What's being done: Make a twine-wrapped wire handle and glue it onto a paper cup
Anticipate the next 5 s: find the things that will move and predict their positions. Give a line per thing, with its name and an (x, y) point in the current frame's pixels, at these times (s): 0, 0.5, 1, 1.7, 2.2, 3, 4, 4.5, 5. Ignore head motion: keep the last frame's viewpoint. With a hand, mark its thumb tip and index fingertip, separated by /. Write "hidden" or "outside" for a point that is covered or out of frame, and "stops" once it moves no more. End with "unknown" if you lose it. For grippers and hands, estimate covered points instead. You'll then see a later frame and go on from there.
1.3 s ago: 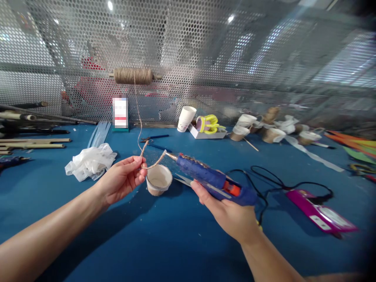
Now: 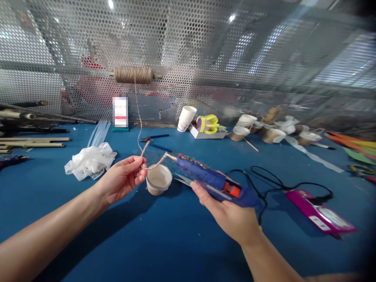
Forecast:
blue hot glue gun: (213, 179) (211, 177) (206, 178) (210, 178) (213, 177) (211, 179) (206, 178) (214, 175) (216, 151)
left hand: (141, 162)/(144, 161) (140, 162)/(143, 161) (140, 163)/(143, 162) (140, 162)/(143, 162) (140, 162)/(143, 163) (140, 163)/(143, 163) (140, 163)/(143, 163) (141, 163)/(144, 164) (140, 154)/(141, 157)
right hand: (194, 183)/(197, 187) (193, 182)/(196, 186) (192, 184)/(197, 188) (194, 183)/(198, 190) (194, 182)/(197, 188) (192, 184)/(196, 189) (192, 184)/(199, 196) (196, 182)/(199, 195) (200, 159)/(202, 165)

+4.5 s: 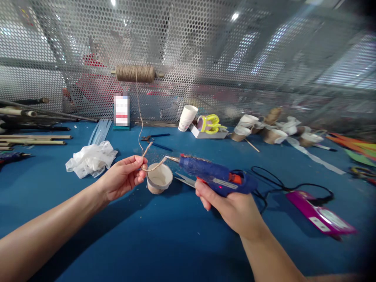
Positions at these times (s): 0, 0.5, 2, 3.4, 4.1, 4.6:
blue hot glue gun: (215, 174) (217, 151) hidden (203, 165) stops
twine-wrapped wire handle: (143, 167) (139, 163) (166, 150) (161, 157) stops
left hand: (141, 162)/(145, 162) (140, 153)/(142, 156) (156, 157)/(152, 160) (151, 164)/(151, 167) (150, 166)/(150, 169) (158, 195)/(158, 165)
right hand: (197, 181)/(199, 194) (201, 158)/(202, 164) (175, 159)/(176, 162) (169, 165)/(170, 170) (171, 164)/(166, 162) (161, 188)/(160, 165)

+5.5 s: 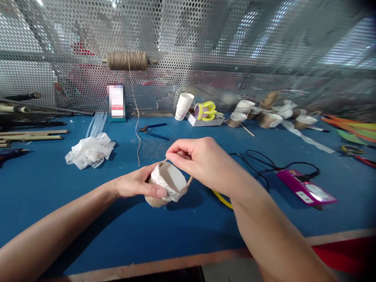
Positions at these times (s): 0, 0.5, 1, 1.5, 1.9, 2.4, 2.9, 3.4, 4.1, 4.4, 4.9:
twine-wrapped wire handle: (179, 159) (172, 150) (177, 155) (189, 169) (187, 167) (166, 145) (180, 156) (186, 165) (182, 158) (195, 174) (195, 176)
twine-wrapped cup with white lace rim: (166, 185) (163, 177) (164, 176) (169, 195) (169, 192) (160, 174) (164, 169) (164, 171) (165, 178) (170, 193) (171, 194)
left hand: (166, 193)/(178, 177) (157, 192)/(170, 173) (158, 197)/(175, 169) (156, 215)/(183, 192) (161, 222)/(178, 189) (158, 189)/(169, 168) (163, 194)/(169, 157) (163, 194)/(169, 154) (162, 202)/(174, 170) (164, 218)/(180, 188) (163, 218)/(180, 190)
right hand: (171, 156)/(170, 158) (176, 168)/(191, 181) (185, 173)/(189, 181) (172, 166)/(172, 169) (172, 165)/(172, 169) (178, 154)/(173, 153) (167, 191)/(172, 178) (170, 190)/(175, 187) (182, 168)/(178, 158) (169, 175)/(170, 171) (170, 175)/(172, 177)

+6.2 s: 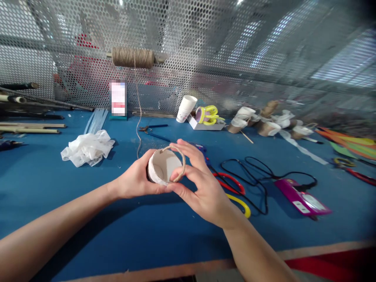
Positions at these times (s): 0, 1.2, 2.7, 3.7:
twine-wrapped wire handle: (182, 154) (152, 127) (180, 148) (162, 128)
twine-wrapped cup with white lace rim: (164, 168) (153, 157) (166, 168) (156, 154)
left hand: (172, 189)/(168, 156) (150, 145)/(164, 155) (171, 184)/(162, 154) (167, 172)/(154, 142)
right hand: (170, 183)/(173, 182) (155, 180)/(166, 177) (180, 150)/(183, 150) (169, 131)/(170, 138)

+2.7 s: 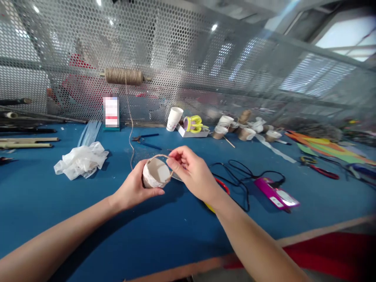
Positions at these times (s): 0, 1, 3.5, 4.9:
twine-wrapped wire handle: (166, 156) (153, 142) (81, 103) (76, 108)
twine-wrapped cup with white lace rim: (156, 174) (150, 163) (84, 119) (81, 123)
white paper cup with red print: (175, 118) (175, 118) (176, 114) (140, 185)
left hand: (162, 189)/(153, 161) (158, 178)/(146, 151) (91, 112)/(70, 103) (143, 192)/(145, 185)
right hand: (168, 158)/(171, 158) (157, 142)/(159, 148) (179, 112)/(180, 113) (187, 162)/(187, 162)

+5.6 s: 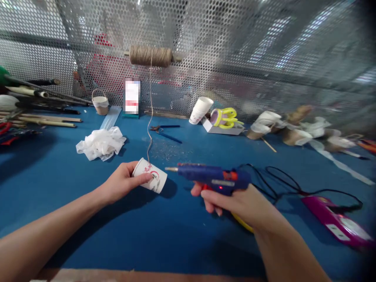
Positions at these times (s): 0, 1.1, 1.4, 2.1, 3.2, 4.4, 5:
blue hot glue gun: (213, 177) (200, 191) hidden hidden (208, 195) (218, 187) (219, 187)
right hand: (197, 190)/(194, 189) (193, 202)/(194, 205) unknown

